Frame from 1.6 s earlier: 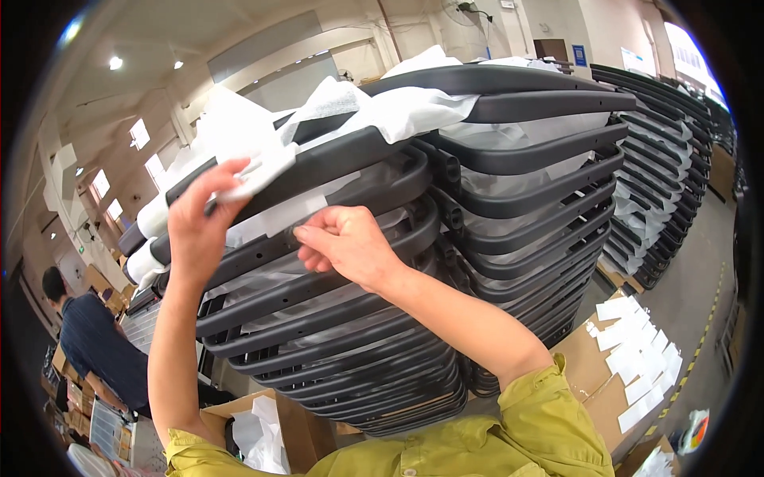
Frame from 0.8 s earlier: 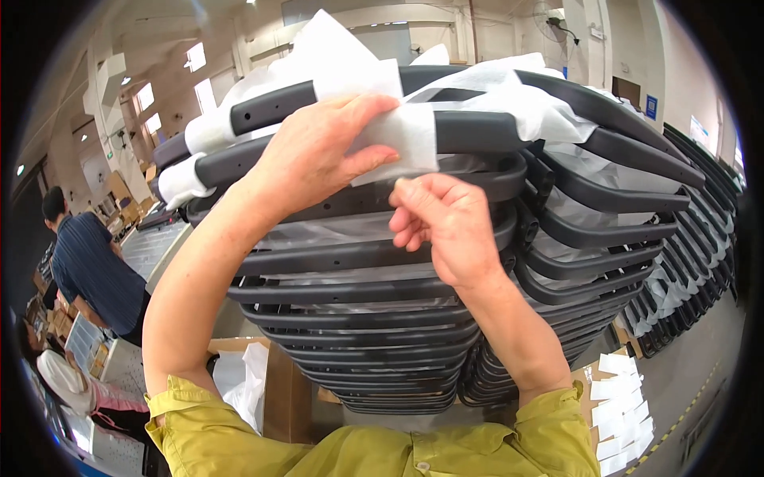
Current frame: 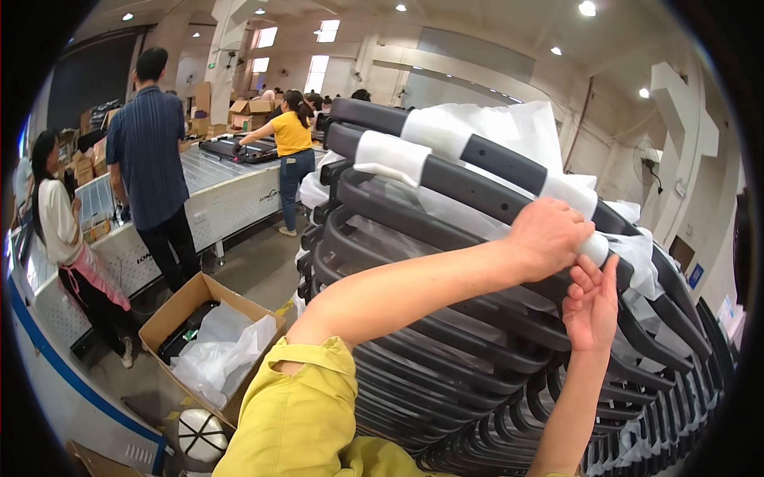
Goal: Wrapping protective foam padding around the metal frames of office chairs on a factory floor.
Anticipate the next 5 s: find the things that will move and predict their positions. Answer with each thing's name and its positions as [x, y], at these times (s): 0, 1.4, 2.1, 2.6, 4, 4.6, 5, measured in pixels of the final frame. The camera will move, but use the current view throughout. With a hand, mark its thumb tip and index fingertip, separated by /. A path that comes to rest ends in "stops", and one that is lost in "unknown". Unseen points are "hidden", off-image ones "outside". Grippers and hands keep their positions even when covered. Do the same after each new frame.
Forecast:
white foam padding sheet: [593, 248] hidden hidden hidden [581, 236] stops
white foam padding sheet: hidden outside outside outside [428, 327] [415, 267] [418, 253]
left hand: [571, 254]/[585, 228] [616, 352]/[616, 336] [486, 457]/[496, 447] outside/[513, 469] [419, 206]/[420, 197] [435, 208]/[431, 204] [423, 208]/[426, 197]
right hand: [614, 259]/[581, 254] outside outside outside [442, 345]/[438, 329] [406, 294]/[406, 284] [411, 269]/[412, 261]

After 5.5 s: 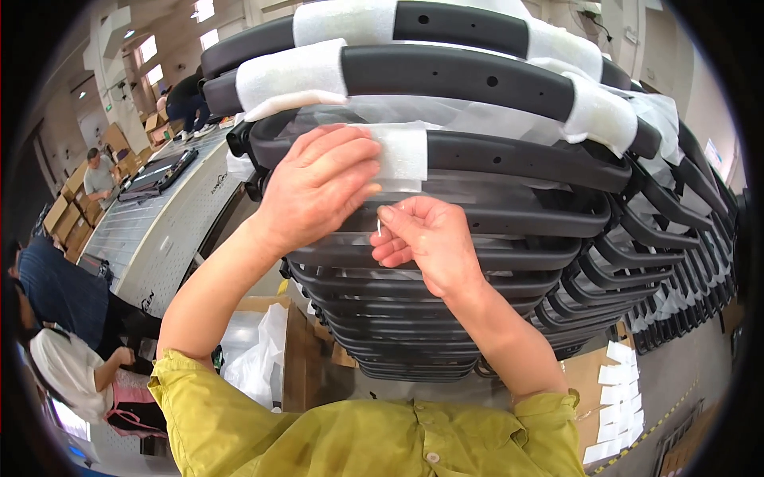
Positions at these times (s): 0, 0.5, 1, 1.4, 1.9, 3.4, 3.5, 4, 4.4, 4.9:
white foam padding sheet: [392, 157] [425, 148] hidden hidden hidden hidden hidden hidden [426, 130] hidden
left hand: [366, 182]/[370, 171] [406, 171]/[396, 122] [444, 153]/[438, 139] [448, 156]/[444, 156] [431, 127]/[429, 125] [453, 200]/[469, 181] [456, 205]/[473, 186] [414, 178]/[429, 162] [390, 119]/[395, 108] [351, 96]/[354, 52]
right hand: [384, 209]/[381, 221] [431, 171]/[418, 188] [486, 130]/[476, 137] [482, 137]/[468, 150] [435, 163]/[449, 116] [246, 115]/[249, 54] [254, 73]/[269, 19] [239, 112]/[269, 23] [424, 275]/[438, 246] [555, 333]/[555, 332]

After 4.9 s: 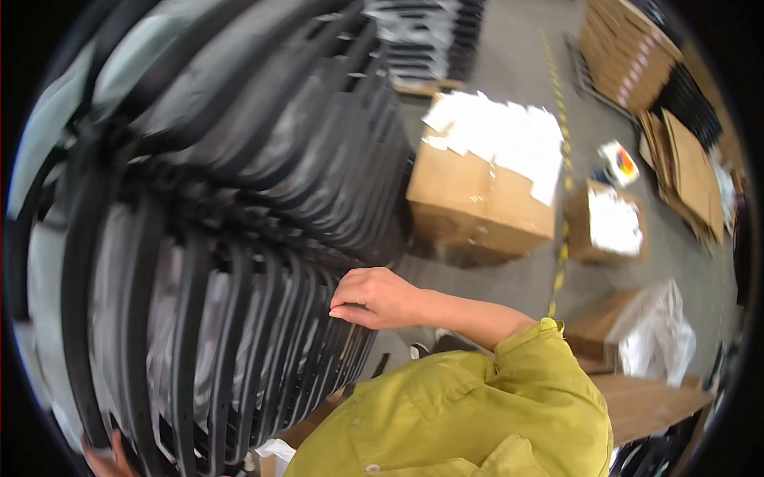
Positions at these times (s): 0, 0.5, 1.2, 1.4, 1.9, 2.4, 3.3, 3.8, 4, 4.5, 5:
white foam padding sheet: [547, 179] [547, 179] [550, 180] [549, 189] [549, 188] [548, 198] [553, 197] [558, 200] [562, 204] [611, 190] [595, 160]
strip of clear tape: hidden hidden hidden hidden hidden hidden hidden hidden hidden [578, 205] [554, 201]
left hand: [106, 437]/[78, 431] [206, 381]/[162, 400] [377, 210]/[368, 193] [393, 233]/[385, 218] [408, 260]/[400, 243] [424, 257]/[417, 239] [444, 263]/[441, 251] [539, 181]/[537, 178] [543, 222]/[539, 225] [581, 190]/[578, 180] [559, 193]/[556, 200]
right hand: [342, 312]/[343, 304] [529, 212]/[542, 212] [544, 205]/[560, 201] [542, 204]/[555, 202] [538, 208]/[555, 205] [553, 221]/[563, 217] [557, 219]/[554, 213] [551, 224]/[549, 219] [551, 224]/[549, 219] [592, 211]/[587, 211] [583, 199]/[572, 191]

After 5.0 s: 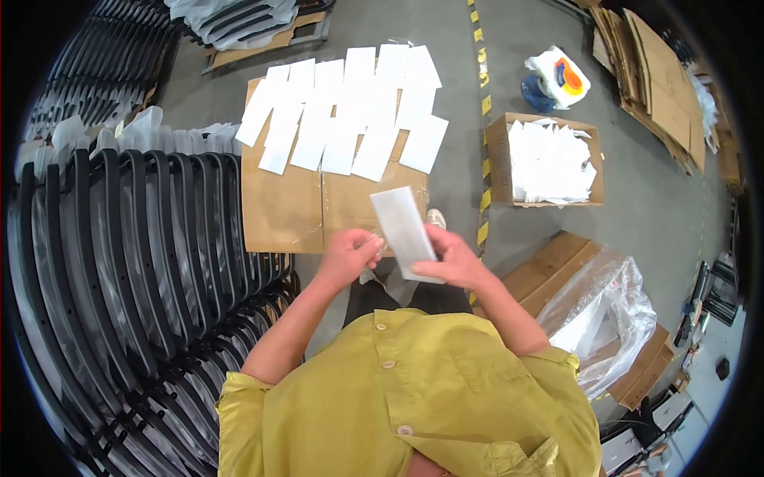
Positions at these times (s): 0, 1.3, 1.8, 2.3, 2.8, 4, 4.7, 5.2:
white foam padding sheet: [405, 233] [485, 334] [465, 344] [463, 341] [469, 346] [576, 407] [605, 376] [597, 411]
strip of clear tape: [372, 256] hidden hidden [411, 199] [440, 256] [603, 370] hidden hidden
left hand: [381, 241]/[380, 249] [424, 191]/[420, 188] [413, 194]/[411, 191] [410, 199]/[412, 196] [439, 256]/[432, 257] [606, 368]/[605, 367] [607, 369]/[599, 375] [620, 384]/[615, 382]
right hand: [415, 260]/[407, 231] [486, 345]/[485, 336] [464, 356]/[463, 348] [463, 351]/[461, 343] [467, 354]/[467, 347] [574, 414]/[579, 403] [600, 385]/[601, 377] [591, 417]/[593, 411]

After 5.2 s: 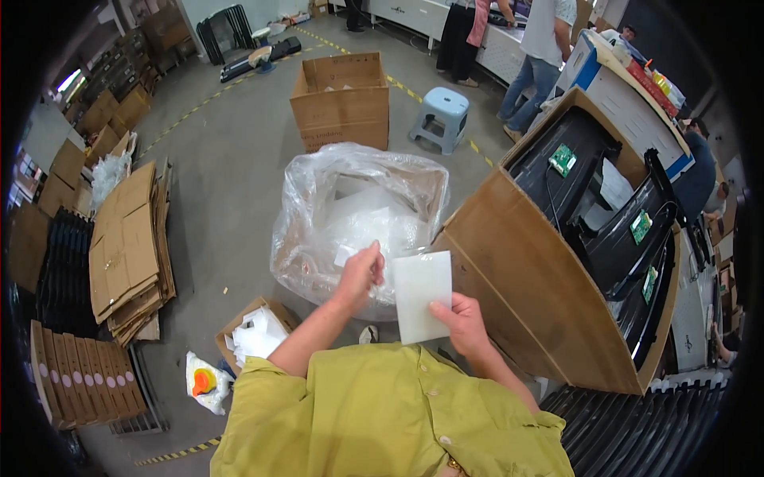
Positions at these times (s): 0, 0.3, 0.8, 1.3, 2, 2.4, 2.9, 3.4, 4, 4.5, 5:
white foam padding sheet: [423, 296] [423, 282] [359, 267] [326, 180] [475, 263] [533, 386] [556, 450] outside outside outside hidden
left hand: [373, 248]/[377, 258] [420, 266]/[442, 264] [383, 240]/[411, 222] [343, 214]/[358, 203] [333, 236]/[333, 221] [314, 197]/[318, 190] [444, 357]/[457, 335] outside outside outside unknown
right hand: [434, 306]/[427, 300] [430, 298]/[423, 281] [371, 283]/[361, 267] [333, 185]/[333, 176] [475, 277]/[474, 266] [528, 400]/[530, 390] [546, 460]/[551, 451] outside outside outside outside

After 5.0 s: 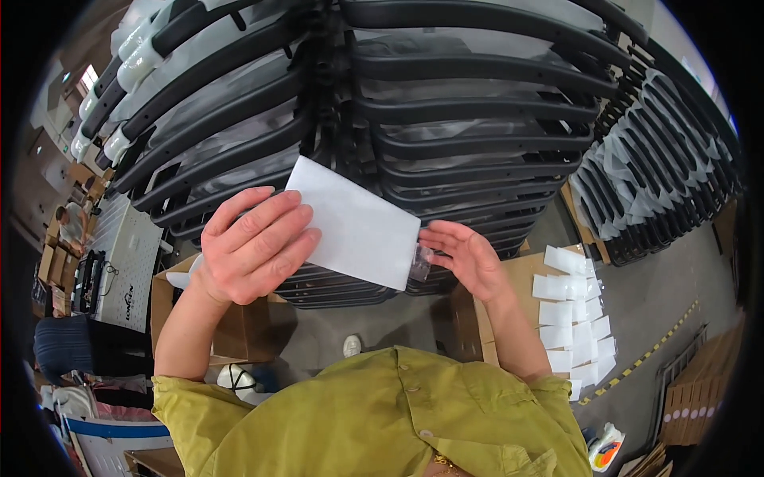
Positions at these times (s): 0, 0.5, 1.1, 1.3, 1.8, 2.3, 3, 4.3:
white foam padding sheet: [355, 223] [250, 193] [220, 134] [205, 130] [193, 117] [191, 88] [190, 82] hidden
left hand: [297, 239]/[308, 229] [185, 200]/[194, 194] [162, 90]/[170, 84] [182, 76]/[196, 66] [172, 87]/[173, 84] [175, 114]/[173, 103] [193, 97]/[182, 70] unknown
right hand: [459, 235]/[436, 227] [339, 225]/[323, 215] [231, 145]/[232, 141] [213, 135]/[214, 131] [194, 137]/[199, 129] [195, 106]/[196, 108] [190, 96]/[193, 114] [503, 287]/[502, 288]

